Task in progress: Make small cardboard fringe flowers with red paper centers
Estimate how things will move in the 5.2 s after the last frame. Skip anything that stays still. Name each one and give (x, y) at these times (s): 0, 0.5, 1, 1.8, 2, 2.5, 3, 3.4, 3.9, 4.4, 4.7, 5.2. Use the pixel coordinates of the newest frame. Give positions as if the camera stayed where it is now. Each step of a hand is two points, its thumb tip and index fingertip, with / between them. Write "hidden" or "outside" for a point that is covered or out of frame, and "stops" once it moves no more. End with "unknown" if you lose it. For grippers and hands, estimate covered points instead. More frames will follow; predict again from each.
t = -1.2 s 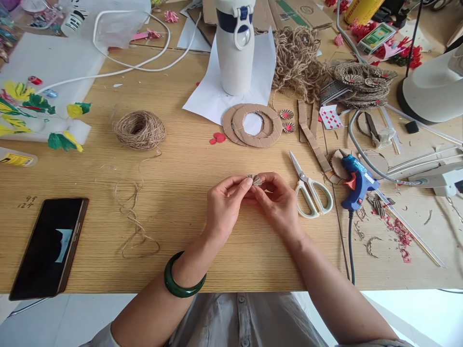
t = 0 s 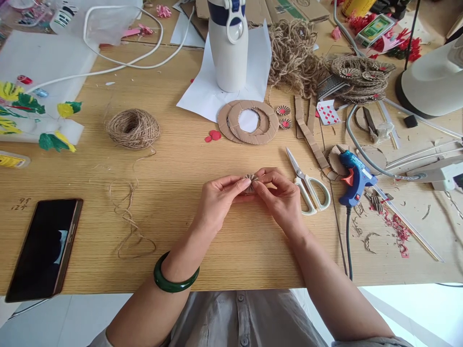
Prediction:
small cardboard fringe flower: (250, 181) (247, 181) (249, 182) (251, 187) (253, 188) (251, 187) (258, 186) (257, 186) (257, 191) (257, 192) (251, 185) (250, 185)
left hand: (252, 179)/(251, 178) (250, 178)/(249, 178) (252, 179)/(250, 177) (255, 183)/(257, 182) (256, 185)/(256, 181) (256, 185)/(252, 178) (257, 184)/(256, 180) (257, 184)/(260, 183) (259, 187)/(261, 188) (260, 188)/(260, 191) (253, 180)/(254, 184) (254, 182)/(256, 186)

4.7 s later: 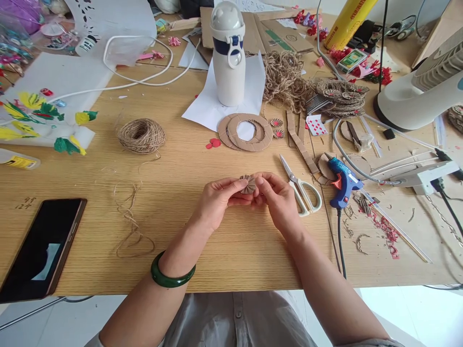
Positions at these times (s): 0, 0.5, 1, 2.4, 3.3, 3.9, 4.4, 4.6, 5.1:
small cardboard fringe flower: (248, 184) (247, 185) (248, 184) (238, 209) (238, 203) stops
left hand: (250, 180)/(251, 184) (251, 181)/(252, 186) (250, 181)/(252, 186) (244, 209)/(243, 218) (237, 197)/(235, 195) (232, 201)/(238, 199) (236, 209)/(240, 200) stops
right hand: (255, 177)/(253, 184) (247, 183)/(255, 190) (256, 176)/(255, 186) (237, 206)/(240, 206) (238, 195)/(242, 196) (241, 198)/(240, 203) (240, 200)/(239, 203) (240, 205)/(236, 203) (241, 205)/(239, 206)

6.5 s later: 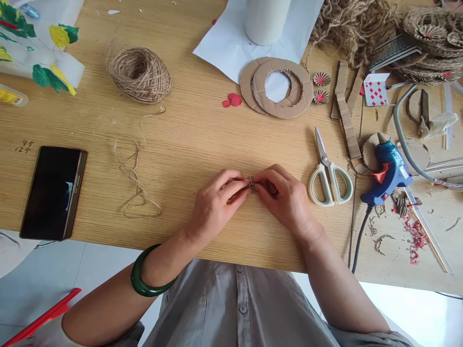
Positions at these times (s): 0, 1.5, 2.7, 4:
blue hot glue gun: (392, 170) (407, 174) (326, 193) (303, 198)
right hand: (259, 184)/(254, 183) (403, 183)/(405, 192) (309, 211)/(304, 212) (286, 210)/(298, 223)

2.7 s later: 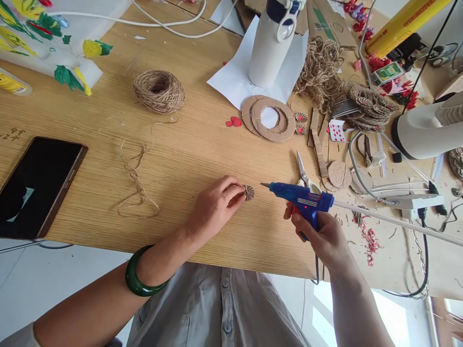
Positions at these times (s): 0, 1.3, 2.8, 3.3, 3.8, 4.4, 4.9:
blue hot glue gun: (305, 200) (285, 205) (282, 205) (287, 207) (288, 208) (287, 207) (290, 211)
right hand: (294, 214)/(289, 216) (276, 214)/(284, 227) (274, 215)/(281, 225) (278, 216)/(284, 229) (279, 218)/(289, 236) (278, 216)/(286, 233) (279, 221)/(286, 234)

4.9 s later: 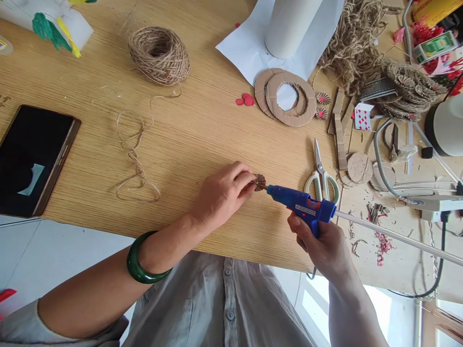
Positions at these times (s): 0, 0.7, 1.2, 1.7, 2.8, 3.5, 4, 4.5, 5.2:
blue hot glue gun: (307, 206) (301, 207) (301, 208) (301, 206) (299, 203) (367, 216) (396, 208) (373, 195) (373, 195)
right hand: (291, 216)/(296, 229) (288, 216)/(295, 232) (288, 218)/(295, 231) (285, 216)/(289, 226) (283, 213)/(291, 229) (368, 225)/(341, 222) (393, 212)/(384, 213) (384, 221)/(385, 221) (267, 182)/(265, 188)

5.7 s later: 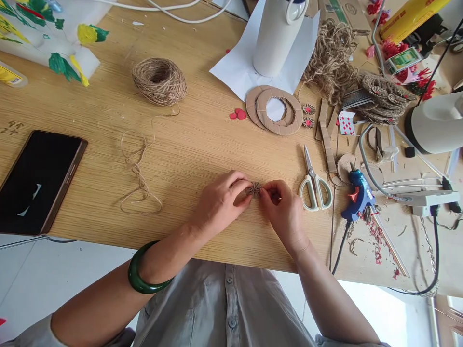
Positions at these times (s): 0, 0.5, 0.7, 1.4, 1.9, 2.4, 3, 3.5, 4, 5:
small red paper circle: (233, 116) (233, 116) (233, 116) (233, 116) (233, 116) (233, 116) (235, 113) (267, 176) (266, 182) (253, 189)
right hand: (262, 190)/(263, 193) (260, 194)/(259, 195) (261, 195)/(259, 195) (274, 186)/(268, 183) (251, 123)/(242, 118) (242, 113)/(238, 112) (239, 111)/(237, 119) (270, 176)/(268, 182) (270, 185)/(266, 187) (259, 199)/(250, 191)

